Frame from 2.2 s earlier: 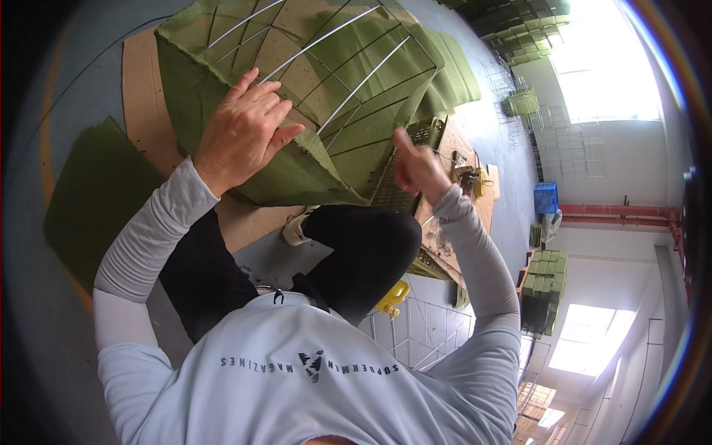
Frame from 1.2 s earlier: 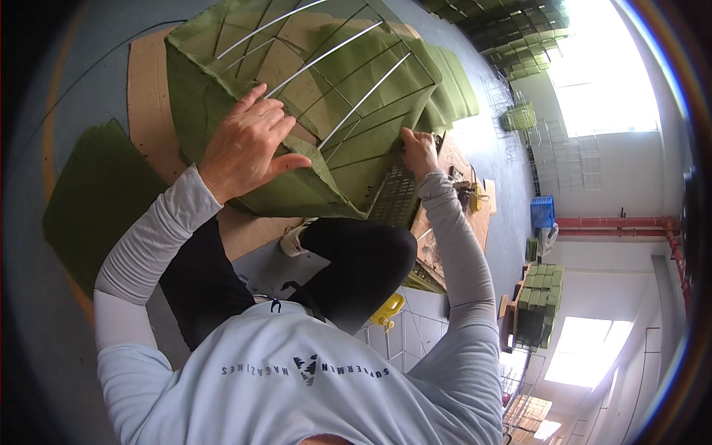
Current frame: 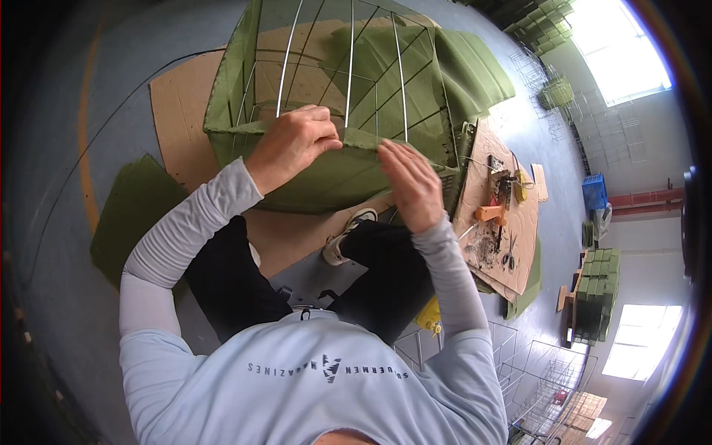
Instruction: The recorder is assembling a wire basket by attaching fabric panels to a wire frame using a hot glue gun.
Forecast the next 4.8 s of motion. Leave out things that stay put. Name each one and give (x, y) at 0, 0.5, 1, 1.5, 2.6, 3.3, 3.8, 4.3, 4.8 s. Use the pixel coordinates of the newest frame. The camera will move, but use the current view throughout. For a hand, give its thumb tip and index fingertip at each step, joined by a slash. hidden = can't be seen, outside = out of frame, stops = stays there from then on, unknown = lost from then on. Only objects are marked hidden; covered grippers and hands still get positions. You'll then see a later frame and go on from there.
wire basket covered in green fabric: (334, 106) (330, 103) (319, 100) (325, 96) (338, 91) (343, 104) (343, 118) (340, 111) (338, 120)
left hand: (336, 145)/(326, 138) (332, 138)/(334, 132) (327, 136)/(327, 125) (298, 146)/(295, 136) (304, 154)/(286, 152) (315, 132)/(329, 121) (365, 167)/(361, 160) (372, 169)/(360, 166) (371, 169)/(364, 161)
right hand: (392, 167)/(388, 146) (359, 149)/(360, 140) (357, 135)/(363, 134) (368, 135)/(367, 123) (378, 137)/(364, 124) (376, 176)/(374, 159) (410, 182)/(408, 171) (388, 175)/(390, 174) (388, 181)/(389, 174)

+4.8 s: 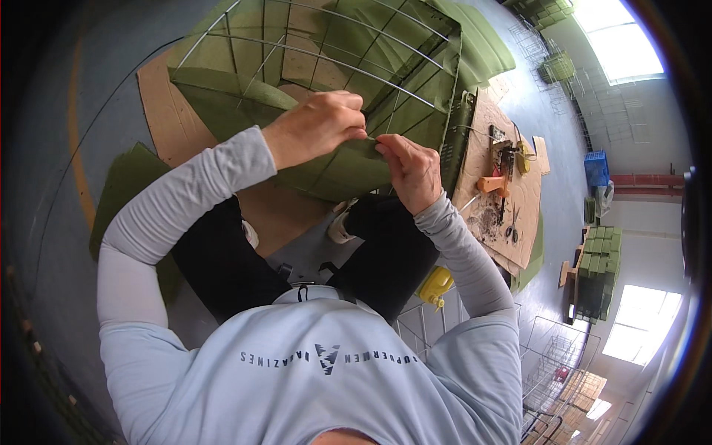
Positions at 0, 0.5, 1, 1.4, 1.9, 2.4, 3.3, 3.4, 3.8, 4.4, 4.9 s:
wire basket covered in green fabric: (325, 89) (319, 88) (324, 85) (328, 87) (318, 88) (312, 83) (320, 82) (323, 83) (305, 59) (306, 90) (291, 132)
left hand: (362, 138)/(354, 130) (324, 124)/(325, 115) (328, 120)/(323, 114) (344, 141)/(333, 137) (318, 134)/(318, 120) (322, 131)/(313, 129) (322, 14)/(298, 15) (321, 4)/(295, 9) outside (280, 39)/(283, 60) (245, 111)/(256, 125)
right hand: (382, 150)/(382, 143) (378, 139)/(377, 143) (355, 130)/(358, 123) (365, 149)/(373, 144) (368, 150)/(367, 141) (394, 128)/(392, 121) (359, 165)/(369, 163) (368, 169)/(373, 162) (402, 115)/(400, 102) (413, 112)/(412, 124) (409, 126)/(405, 132)

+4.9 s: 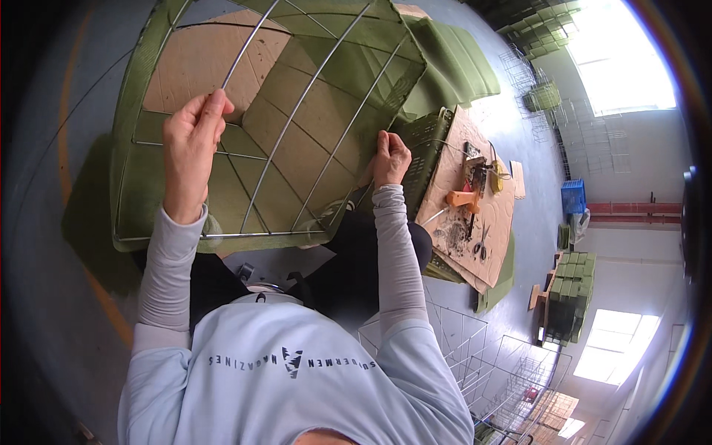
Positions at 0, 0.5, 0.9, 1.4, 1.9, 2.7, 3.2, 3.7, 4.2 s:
wire basket covered in green fabric: (261, 122) (260, 139) (261, 144) (265, 141) (270, 117) (266, 99) (252, 122) (251, 141) (232, 147)
orange hot glue gun: (468, 196) (468, 196) (468, 196) (468, 196) (468, 196) (471, 199) (484, 200) (508, 197) (390, 199)
left hand: (217, 91)/(226, 108) (217, 106)/(228, 121) (218, 108)/(228, 125) (221, 111)/(231, 127) (203, 102)/(213, 109) (175, 96)/(186, 106) (194, 84)/(206, 95) (222, 64)/(233, 82) (234, 63)/(236, 79)
right hand: (380, 131)/(376, 138) (376, 143)/(376, 144) (377, 145)/(378, 147) (378, 157)/(375, 160) (368, 146)/(366, 150) (451, 182)/(453, 199) (463, 208)/(465, 199) (483, 205)/(496, 180) (375, 220)/(389, 210)

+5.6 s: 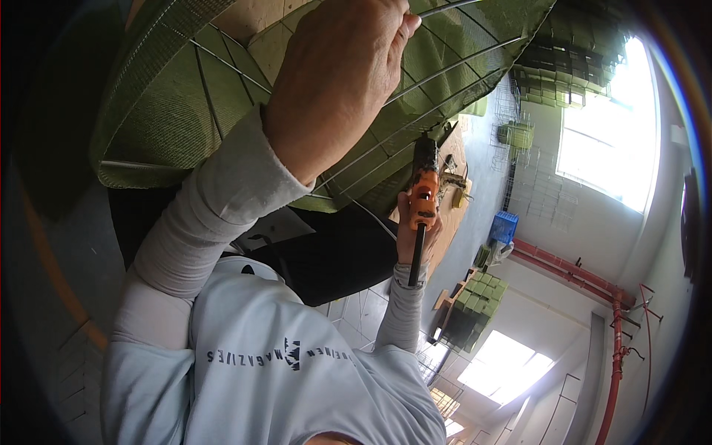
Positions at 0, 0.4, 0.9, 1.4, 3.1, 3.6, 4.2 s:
orange hot glue gun: (424, 187) (430, 180) (436, 175) (435, 168) (431, 178) (426, 187) (421, 194)
left hand: (421, 20)/(388, 34) (420, 17)/(386, 34) (419, 19)/(389, 36) (415, 17)/(383, 32) (402, 13)/(374, 28) (405, 13)/(381, 25) (397, 7)/(368, 26)
right hand: (403, 194)/(418, 193) (410, 184)/(426, 187) (416, 177)/(430, 178) (415, 170)/(431, 173) (412, 180)/(425, 183) (406, 189)/(419, 190) (401, 198)/(414, 198)

